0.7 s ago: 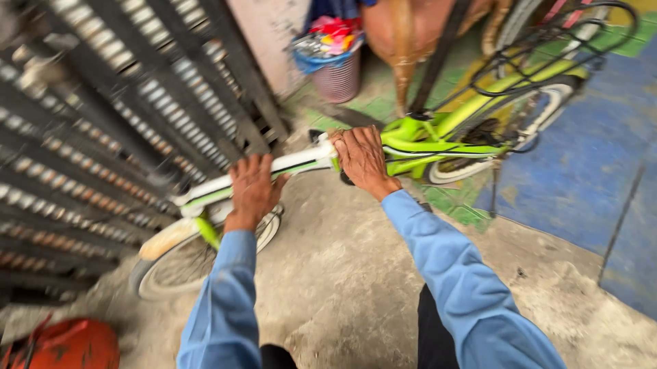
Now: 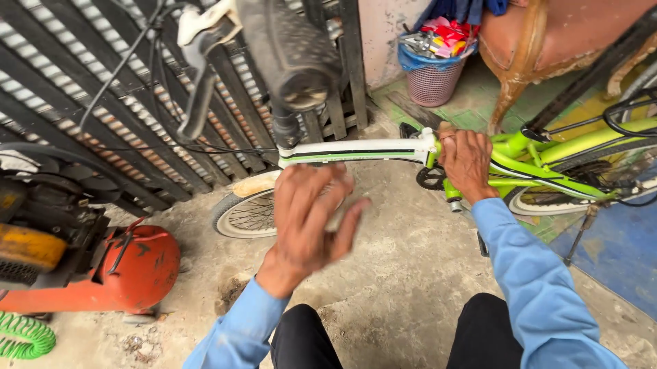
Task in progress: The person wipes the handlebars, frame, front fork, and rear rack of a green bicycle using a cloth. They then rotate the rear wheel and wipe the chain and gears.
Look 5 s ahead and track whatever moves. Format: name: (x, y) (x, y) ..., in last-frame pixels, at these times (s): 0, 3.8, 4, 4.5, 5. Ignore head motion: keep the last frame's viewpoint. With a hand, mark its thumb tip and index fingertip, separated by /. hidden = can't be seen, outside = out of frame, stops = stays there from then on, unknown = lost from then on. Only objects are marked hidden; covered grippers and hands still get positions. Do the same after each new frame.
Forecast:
green and white folding bicycle: (483, 159) hidden (416, 139) (413, 137) (410, 132)
brown cloth rag: (448, 133) (301, 164) (303, 162) (308, 170) (309, 177)
right hand: (444, 132)/(449, 135) (289, 150)/(289, 140) (291, 150)/(291, 150) (297, 159)/(297, 149) (301, 167)/(295, 163)

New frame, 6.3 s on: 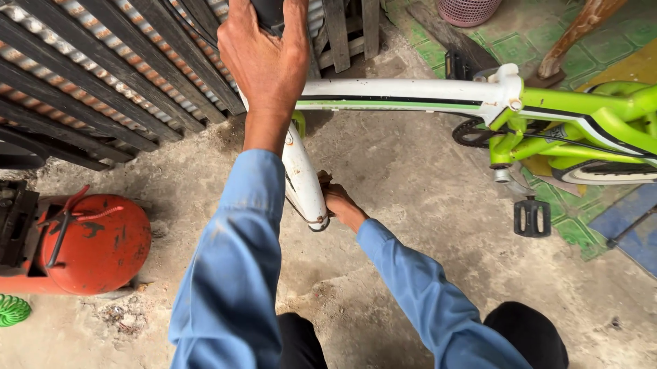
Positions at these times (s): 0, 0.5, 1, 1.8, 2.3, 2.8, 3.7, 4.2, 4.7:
green and white folding bicycle: (534, 108) (535, 112) (538, 117) (535, 118) (538, 118) (540, 117) (578, 126) (587, 116) (583, 110)
brown cloth rag: (324, 182) (300, 133) (303, 132) (317, 223) (322, 241) (323, 237) (360, 223) (535, 147) (556, 138)
left hand: outside outside outside/(280, 7) (302, 5)/(276, 26) unknown
right hand: (306, 178)/(302, 190) (266, 159)/(297, 117) (264, 155)/(299, 115) (304, 221)/(328, 193) (306, 237)/(312, 217) (312, 236)/(335, 205) (359, 216)/(357, 219) (535, 130)/(560, 114) (528, 135)/(534, 109)

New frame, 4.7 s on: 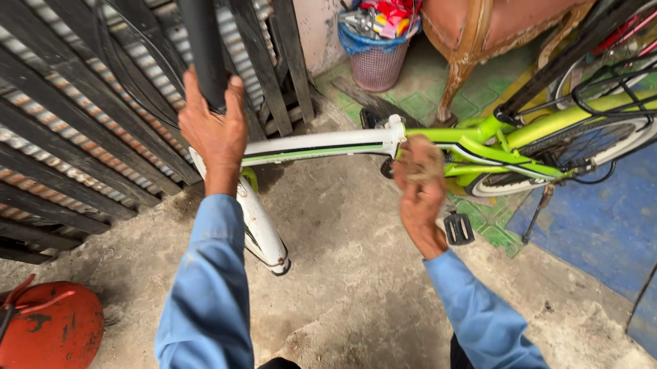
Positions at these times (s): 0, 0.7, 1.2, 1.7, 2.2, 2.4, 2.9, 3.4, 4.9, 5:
green and white folding bicycle: (421, 141) (418, 138) (420, 140) (419, 137) (423, 139) (425, 139) (423, 141) (424, 147) (433, 155) (433, 155)
brown cloth rag: (421, 162) (286, 110) (242, 36) (272, 146) (436, 102) outside (574, 40) (573, 47) hidden hidden
left hand: (233, 77)/(212, 66) (230, 61)/(193, 43) (198, 55)/(188, 36) (221, 54)/(193, 42) (229, 58)/(202, 48) (229, 58)/(210, 53) (230, 64)/(217, 64) (233, 54)/(216, 54) unknown
right hand: (405, 163)/(401, 145) (295, 107)/(282, 101) (229, 59)/(239, 67) (273, 160)/(267, 130) (443, 109)/(443, 100) outside (577, 13)/(568, 25) (567, 22)/(571, 23) unknown

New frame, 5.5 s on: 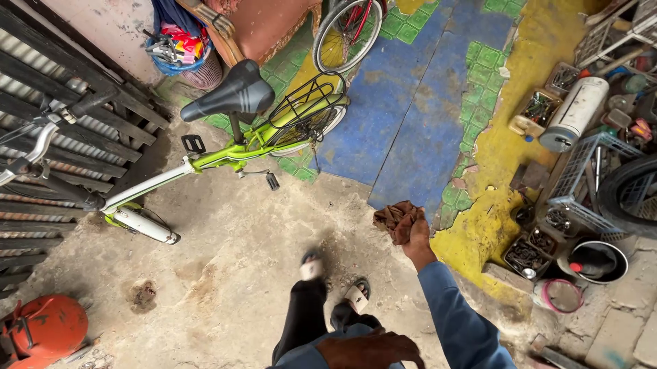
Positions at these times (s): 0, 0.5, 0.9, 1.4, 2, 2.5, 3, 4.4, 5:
brown cloth rag: (396, 220) (387, 155) (357, 115) (352, 84) (395, 49) (380, 65) (362, 63) hidden (344, 103)
left hand: outside/(416, 367) (412, 258)/(421, 252) (340, 118)/(334, 116) (349, 88)/(350, 82) (359, 80)/(356, 86) (358, 91)/(354, 99) (349, 90)/(343, 100) (315, 87)/(296, 98) (309, 79)/(292, 91)
right hand: (421, 204)/(398, 210) (409, 137)/(391, 144) (377, 96)/(364, 110) (351, 72)/(343, 78) (393, 26)/(382, 39) (374, 45)/(367, 58) (356, 52)/(354, 61) (323, 114)/(309, 107) (348, 104)/(342, 102)

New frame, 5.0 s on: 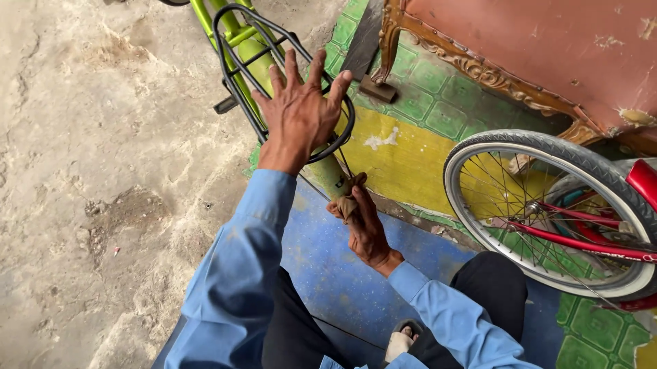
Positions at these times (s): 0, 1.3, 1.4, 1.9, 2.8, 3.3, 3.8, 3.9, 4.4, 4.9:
green and white folding bicycle: (236, 36) (236, 36) (236, 36) (236, 36) (236, 36) (256, 46) (256, 46) (258, 48) (277, 64) (277, 68)
brown cloth rag: (347, 203) hidden hidden hidden (341, 158) (362, 182) (361, 216) (362, 216) hidden hidden
left hand: (347, 76)/(321, 51) (344, 75)/(318, 52) (344, 77)/(318, 53) (348, 79)/(319, 54) (346, 77)/(319, 54) (360, 87)/(322, 52) (358, 94)/(327, 60) stops
right hand: (350, 214)/(345, 196) (345, 123)/(337, 117) (345, 118)/(343, 100) (327, 119)/(329, 105) (341, 163)/(335, 159) (361, 177)/(355, 178) (356, 195)/(352, 207) (357, 196)/(351, 205) (343, 185)/(341, 190) (345, 195)/(347, 203)

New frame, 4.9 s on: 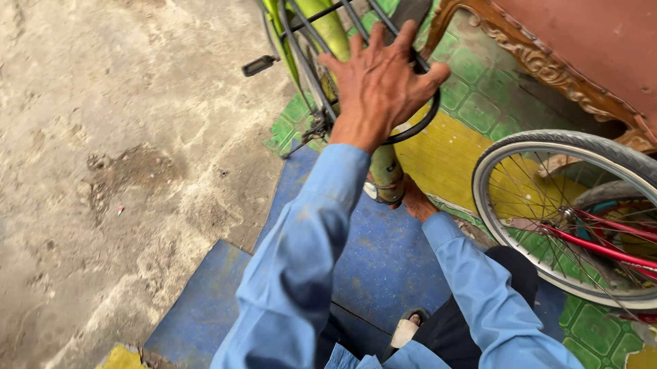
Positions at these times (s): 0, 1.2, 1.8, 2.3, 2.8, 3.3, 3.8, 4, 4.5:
green and white folding bicycle: (313, 31) (317, 53) (312, 50) (331, 36) (321, 62) (315, 74) (318, 66) (316, 63) (337, 49)
left hand: (446, 69)/(409, 22) (447, 111)/(414, 116) (431, 117)/(400, 129) (430, 126)/(400, 133) (463, 112)/(431, 76) (467, 107)/(436, 78) (471, 107)/(429, 49) (469, 106)/(425, 44) (446, 117)/(437, 52)
right hand: (378, 177)/(378, 186) (386, 162)/(376, 164) (377, 165)/(373, 164) (391, 172)/(382, 173) (358, 163)/(360, 163) (392, 174)/(393, 169) (381, 160)/(371, 151) (384, 164)/(378, 159) (376, 167)/(373, 168)

